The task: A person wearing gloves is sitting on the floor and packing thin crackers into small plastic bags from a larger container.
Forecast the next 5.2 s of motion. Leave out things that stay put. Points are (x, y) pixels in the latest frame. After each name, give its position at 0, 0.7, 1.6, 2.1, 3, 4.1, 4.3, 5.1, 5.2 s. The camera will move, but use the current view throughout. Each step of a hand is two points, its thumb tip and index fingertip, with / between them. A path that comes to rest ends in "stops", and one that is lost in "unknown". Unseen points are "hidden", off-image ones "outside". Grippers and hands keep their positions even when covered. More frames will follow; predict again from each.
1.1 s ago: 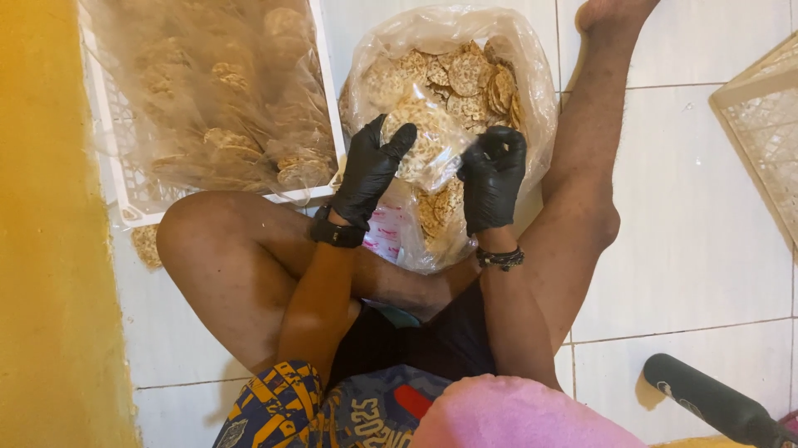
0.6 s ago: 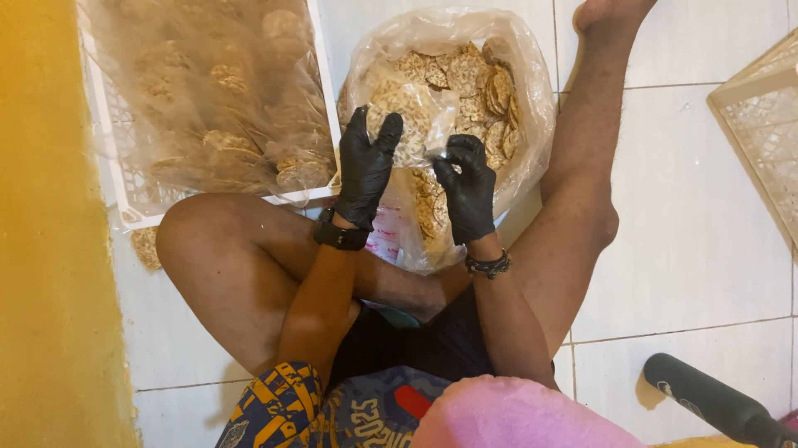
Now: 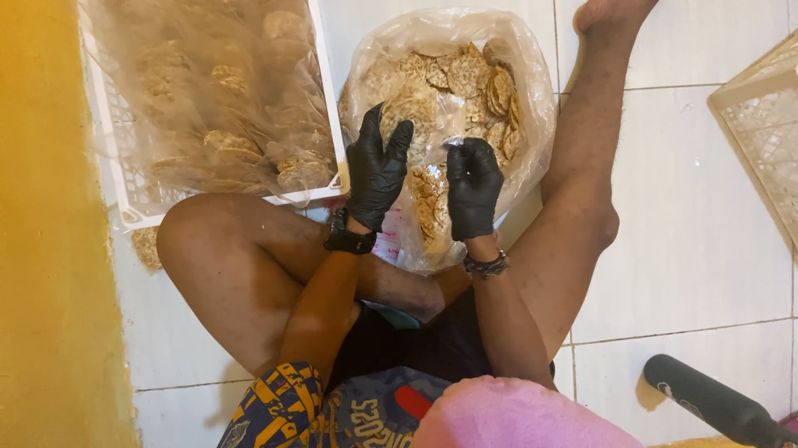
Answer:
small clear plastic bag of crackers: (415, 122) (419, 122) (430, 142) (427, 158) (415, 168) (405, 142) (405, 140) (400, 132) (394, 128)
left hand: (410, 126)/(390, 103) (411, 120)/(382, 98) (418, 143)/(404, 114) (417, 153)/(406, 127) (416, 158)/(404, 138) (406, 127)/(381, 111) (406, 126)/(380, 112) (396, 120)/(364, 108) (397, 107)/(362, 102)
right hand: (451, 149)/(452, 150) (460, 149)/(450, 136) (473, 152)/(487, 134) (466, 164)/(472, 145) (450, 196)/(458, 177) (463, 149)/(470, 143) (458, 157)/(457, 138) (413, 183)/(415, 183) (415, 162)/(422, 172)

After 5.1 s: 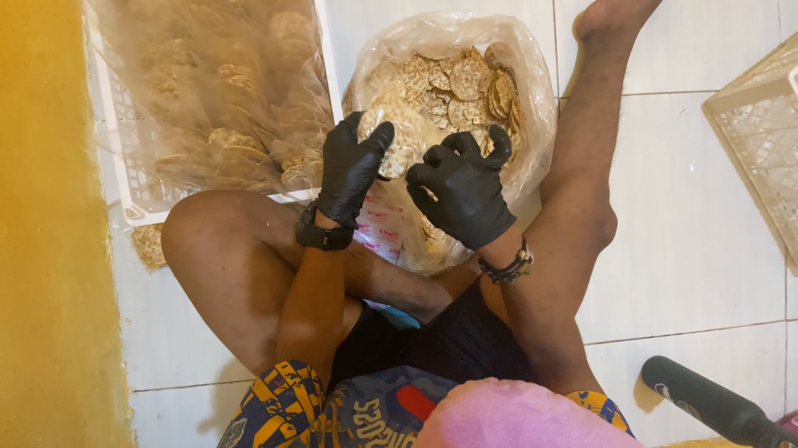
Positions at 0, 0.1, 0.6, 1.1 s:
small clear plastic bag of crackers: (397, 137) (390, 133) (376, 108) (383, 108)
left hand: (392, 125)/(361, 114) (393, 112)/(359, 108) (368, 106)/(335, 95) (375, 109)/(344, 91)
right hand: (409, 187)/(411, 186) (411, 166)/(418, 176) (461, 156)/(471, 155) (437, 143)/(446, 140)

